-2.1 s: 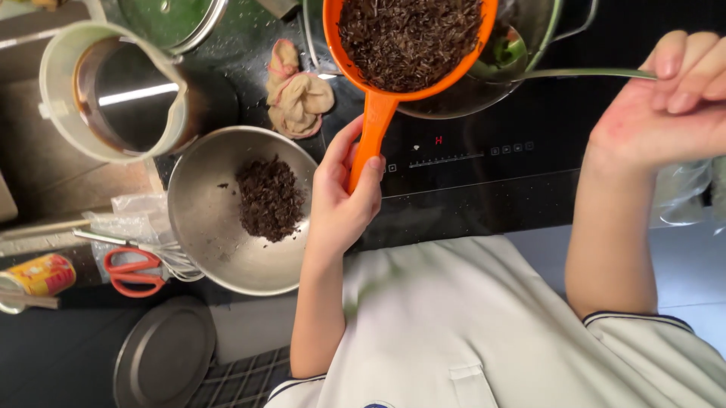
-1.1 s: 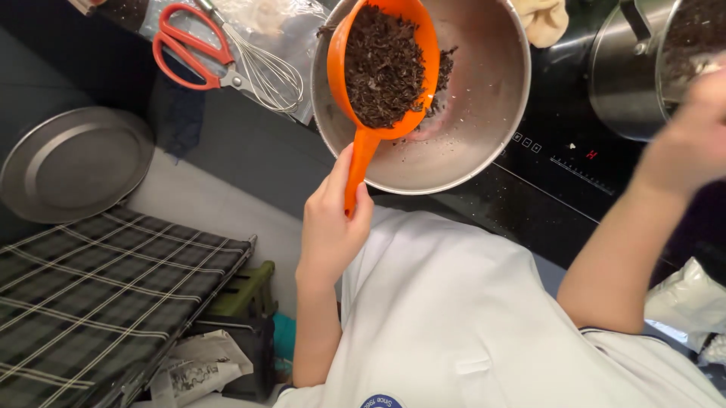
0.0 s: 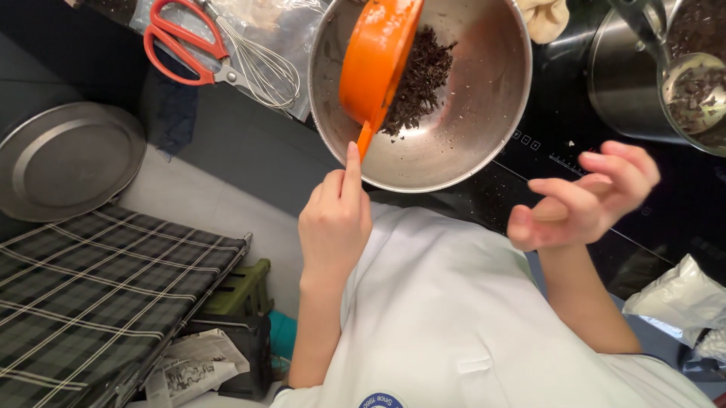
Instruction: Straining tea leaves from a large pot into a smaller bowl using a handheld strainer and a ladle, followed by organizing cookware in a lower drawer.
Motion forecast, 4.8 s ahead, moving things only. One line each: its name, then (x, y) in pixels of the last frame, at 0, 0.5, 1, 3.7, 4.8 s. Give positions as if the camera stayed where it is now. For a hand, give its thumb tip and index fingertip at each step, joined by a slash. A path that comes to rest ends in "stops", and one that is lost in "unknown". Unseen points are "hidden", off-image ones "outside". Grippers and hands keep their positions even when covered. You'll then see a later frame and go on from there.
orange handheld strainer: (378, 68) (393, 64) (400, 68) (662, 116) (658, 76)
steel ladle: (675, 70) (675, 70) (675, 70) (675, 70) outside
left hand: (354, 190)/(353, 144) (339, 185)/(354, 140) (351, 186)/(352, 149) (526, 176)/(541, 142) (564, 124)/(581, 89)
right hand: (523, 204)/(545, 180) (489, 193)/(504, 177) (504, 187)/(517, 170) unknown

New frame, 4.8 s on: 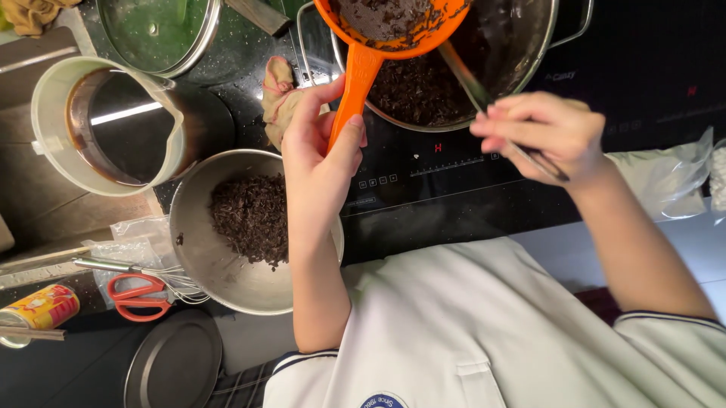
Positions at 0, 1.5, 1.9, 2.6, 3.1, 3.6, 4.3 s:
steel ladle: (471, 85) (479, 46) (461, 67) (600, 23) (550, 56) (542, 77) (533, 83)
right hand: (485, 131)/(484, 119) (551, 107)/(511, 59) (570, 124)/(539, 92) (651, 68)/(629, 55) (633, 88)/(603, 67) (615, 83)/(584, 79) (595, 85)/(562, 87)

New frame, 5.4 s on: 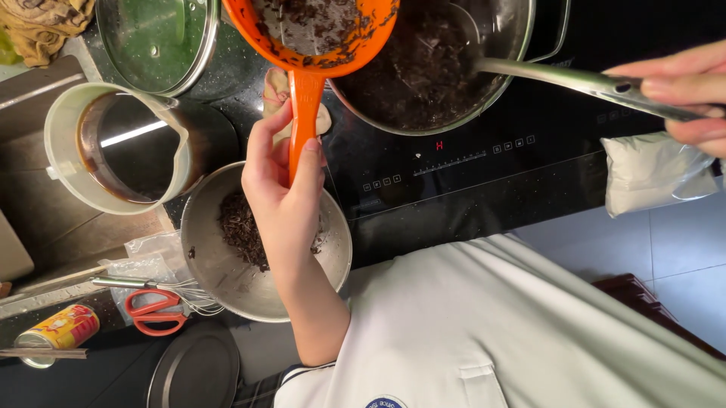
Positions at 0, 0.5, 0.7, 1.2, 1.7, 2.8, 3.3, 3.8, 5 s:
orange handheld strainer: (310, 36) (347, 42) (368, 48) (397, 42) (386, 54) (368, 17) (364, 1) (366, 8) (364, 24)
steel ladle: hidden hidden hidden (506, 49) (484, 33) (550, 24) (489, 53) (470, 63) (445, 93)
left hand: (317, 142)/(295, 105) (329, 139)/(312, 100) (353, 139)/(344, 102) (384, 132)/(371, 120) (380, 139)/(378, 135) (368, 137)/(365, 132) (370, 133)/(369, 130) stops

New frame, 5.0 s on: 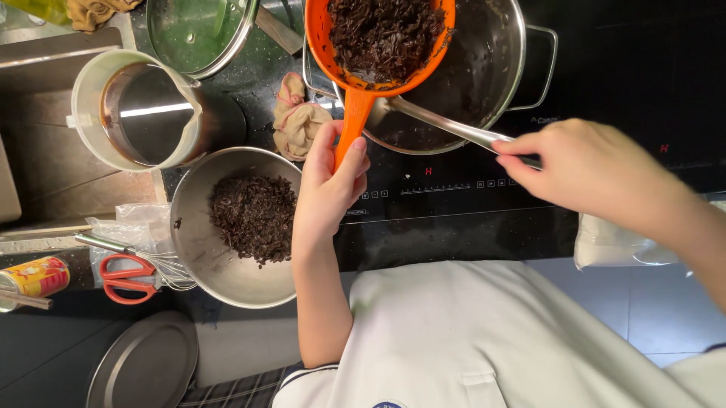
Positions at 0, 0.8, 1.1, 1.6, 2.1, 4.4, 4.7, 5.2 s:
orange handheld strainer: (378, 45) (375, 46) (379, 47) (383, 50) (383, 48) (414, 67) (408, 70) (403, 74)
steel ladle: (437, 121) (522, 60) (516, 88) (503, 113) (497, 114) (547, 60) (503, 69) (504, 57)
left hand: (364, 138)/(362, 135) (363, 139)/(360, 135) (367, 141)/(365, 135) (368, 140)/(367, 136) (370, 140)/(369, 134) (399, 156)/(395, 152) (394, 157)/(392, 153) (390, 158)/(388, 154)
right hand: (507, 163)/(499, 148) (579, 111)/(574, 88) (589, 136)/(576, 117) (562, 122)/(549, 122) (566, 109)/(549, 116) (654, 126)/(624, 114) (609, 179)/(612, 149) (669, 179)/(653, 159)

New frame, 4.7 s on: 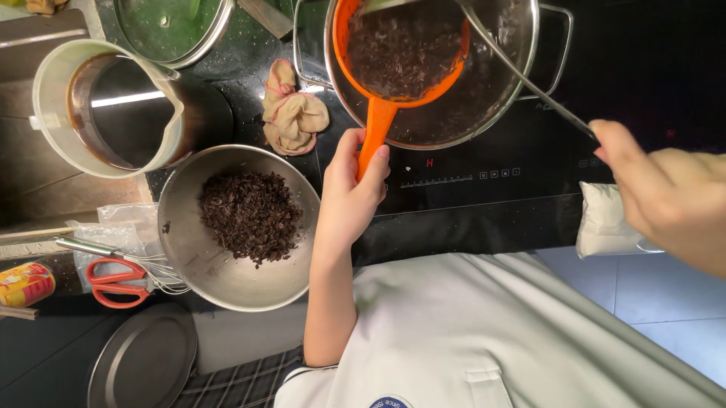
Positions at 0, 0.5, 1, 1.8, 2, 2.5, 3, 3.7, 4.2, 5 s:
orange handheld strainer: (399, 54) (394, 59) (386, 63) (375, 68) (374, 69) (381, 67) (381, 57) (376, 68) (387, 70) (376, 86)
steel ladle: (499, 52) (499, 38) (527, 43) (460, 101) (458, 101) (464, 96) (517, 58) (459, 102) (461, 105) (437, 105)
left hand: (387, 149)/(385, 144) (383, 150)/(381, 145) (377, 155)/(374, 150) (377, 159)/(369, 154) (376, 159)/(369, 152) (379, 159)/(372, 154) (375, 155)/(369, 150) (383, 163)/(376, 152) (385, 169)/(377, 159) (379, 165)/(380, 170)
right hand: (608, 167)/(612, 135) (666, 164)/(651, 144) (668, 120)/(640, 110) (577, 153)/(557, 131) (576, 152)/(558, 133) (589, 144)/(572, 125) (661, 125)/(612, 129) (561, 164)/(535, 152) (553, 175)/(541, 159) (521, 146)/(508, 116)

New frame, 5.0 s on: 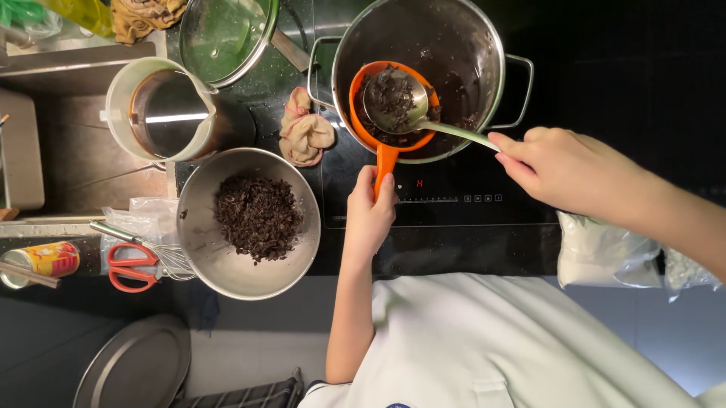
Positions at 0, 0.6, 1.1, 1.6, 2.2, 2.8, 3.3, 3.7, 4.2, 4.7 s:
orange handheld strainer: (392, 111) (392, 114) (393, 104) (394, 98) (393, 92) (372, 86) (351, 77) (360, 74) (356, 76) (366, 80)
steel ladle: (440, 127) (436, 129) (442, 109) (450, 119) (462, 112) (528, 93) (458, 117) (445, 118) (448, 114) (454, 116)
left hand: (391, 173)/(391, 178) (392, 175)/(394, 179) (390, 175)/(393, 175) (392, 175)/(393, 176) (389, 170)/(390, 170) (361, 168)/(366, 168) (337, 159)/(343, 155) (345, 150)/(353, 147) (345, 149)/(352, 148) (355, 155)/(359, 153)
right hand: (505, 161)/(496, 139) (500, 161)/(487, 139) (527, 146)/(509, 125) (536, 159)/(523, 139) (547, 150)/(534, 135) (610, 141)/(579, 121) (514, 155)/(505, 134) (488, 162)/(484, 133) (491, 159)/(489, 130) (494, 158)/(493, 128)

